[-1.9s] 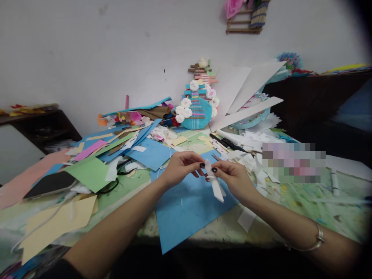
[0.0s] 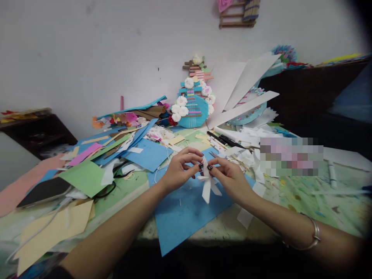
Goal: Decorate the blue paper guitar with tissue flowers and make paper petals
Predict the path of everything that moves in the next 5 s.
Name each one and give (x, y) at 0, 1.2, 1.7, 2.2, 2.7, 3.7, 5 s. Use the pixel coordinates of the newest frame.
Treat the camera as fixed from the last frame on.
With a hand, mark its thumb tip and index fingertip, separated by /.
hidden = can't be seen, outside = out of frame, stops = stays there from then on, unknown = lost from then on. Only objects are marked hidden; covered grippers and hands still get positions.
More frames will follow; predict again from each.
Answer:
white tissue paper flower: (208, 178) (209, 184) (209, 183) (210, 182) (209, 182) (208, 182) (208, 187)
left hand: (205, 166)/(206, 165) (204, 168)/(205, 167) (206, 170)/(204, 169) (204, 169)/(204, 167) (203, 167)/(200, 165) (204, 166)/(194, 160) (206, 178)/(203, 176)
right hand: (208, 168)/(206, 170) (206, 170)/(206, 174) (207, 169)/(204, 175) (208, 168)/(203, 172) (205, 172)/(201, 171) (203, 176)/(201, 175) (206, 179)/(205, 187)

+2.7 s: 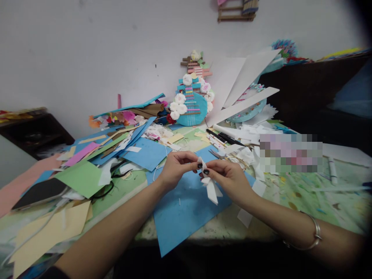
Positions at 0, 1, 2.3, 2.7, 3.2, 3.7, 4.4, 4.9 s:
left hand: (203, 166)/(199, 163) (203, 165)/(193, 159) (205, 176)/(203, 175) (207, 173)/(205, 172) (190, 171)/(195, 169) (201, 184)/(199, 183) (199, 181)/(200, 182) (196, 181)/(193, 181)
right hand: (204, 170)/(200, 170) (202, 175)/(200, 174) (205, 178)/(204, 186) (208, 178)/(208, 187) (223, 172)/(214, 172) (215, 180)/(209, 179) (215, 182)/(204, 179) (218, 183)/(207, 181)

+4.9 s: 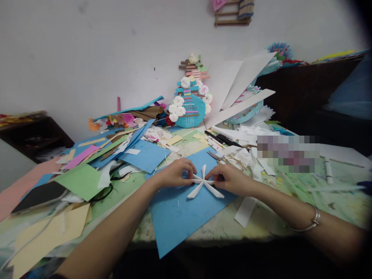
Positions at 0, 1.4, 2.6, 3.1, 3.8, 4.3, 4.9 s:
left hand: (194, 183)/(192, 183) (198, 180)/(196, 181) (186, 166)/(185, 168) (187, 184)/(188, 183) (196, 182)/(196, 181) (195, 183)/(195, 183) (197, 185)/(201, 183)
right hand: (216, 184)/(205, 182) (214, 179)/(207, 178) (226, 168)/(217, 166) (222, 177)/(219, 179) (212, 175)/(200, 180) (207, 179)/(207, 183) (206, 184)/(205, 187)

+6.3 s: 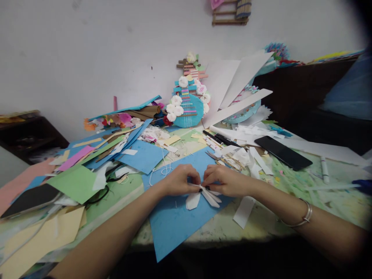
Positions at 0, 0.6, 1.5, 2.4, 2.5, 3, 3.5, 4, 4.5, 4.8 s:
thin wooden stick: hidden hidden (245, 149) (257, 130) (255, 140) (223, 180) (242, 188) (228, 191) (222, 199) (221, 172)
left hand: (201, 189)/(199, 188) (199, 187)/(196, 186) (191, 184)/(194, 184) (197, 188)/(200, 187) (198, 189)/(201, 187) (193, 175)/(198, 171) (197, 184)/(201, 182) (191, 180)/(193, 181) (194, 174)/(194, 172) (197, 174)/(197, 167)
right hand: (209, 187)/(200, 192) (209, 172)/(204, 176) (238, 155)/(238, 156) (267, 126)/(263, 131) (263, 131)/(258, 136) (210, 185)/(220, 189) (210, 191)/(213, 194) (210, 195)/(216, 200) (202, 211)/(210, 213) (207, 177)/(210, 180)

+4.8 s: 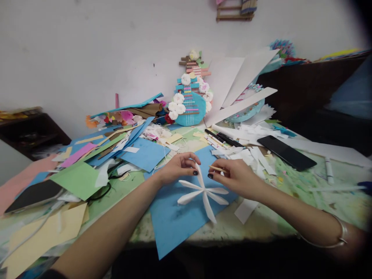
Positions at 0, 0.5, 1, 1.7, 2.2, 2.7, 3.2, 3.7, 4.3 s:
white tissue paper flower: (204, 190) (194, 172) (187, 160) (188, 160) (186, 158) (187, 159) (186, 160) (186, 164) (186, 163)
thin wooden stick: (224, 171) (202, 153) (188, 144) (189, 145) (188, 144) (189, 145) (187, 143) (191, 149) (192, 149)
left hand: (200, 173)/(199, 166) (192, 158)/(192, 158) (184, 149)/(185, 151) (184, 151)/(186, 150) (183, 149)/(182, 148) (184, 148)/(185, 148) (183, 149)/(182, 149) (184, 152)/(183, 151) (184, 153)/(182, 149)
right hand: (210, 176)/(213, 180) (192, 163)/(199, 163) (180, 148)/(188, 152) (181, 148)/(189, 152) (181, 145)/(188, 151) (183, 146)/(190, 150) (189, 143)/(188, 148) (188, 150)/(188, 149) (189, 150)/(189, 148)

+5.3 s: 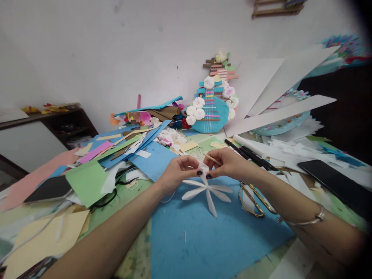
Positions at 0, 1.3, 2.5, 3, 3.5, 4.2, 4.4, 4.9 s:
thin wooden stick: (213, 160) (211, 162) (209, 164) (212, 161) (232, 160) (230, 160) (228, 160) (227, 158)
left hand: (203, 173)/(199, 168) (203, 176)/(199, 166) (206, 176)/(199, 167) (204, 170)/(200, 168) (203, 174)/(201, 168) (202, 173)/(203, 172) (199, 162)/(201, 176) (198, 166)/(200, 168)
right hand: (207, 176)/(207, 170) (208, 177)/(205, 168) (206, 179)/(205, 166) (205, 162)/(201, 166) (207, 163)/(197, 163) (208, 165)/(194, 164) (208, 165)/(194, 165) (205, 163)/(204, 166)

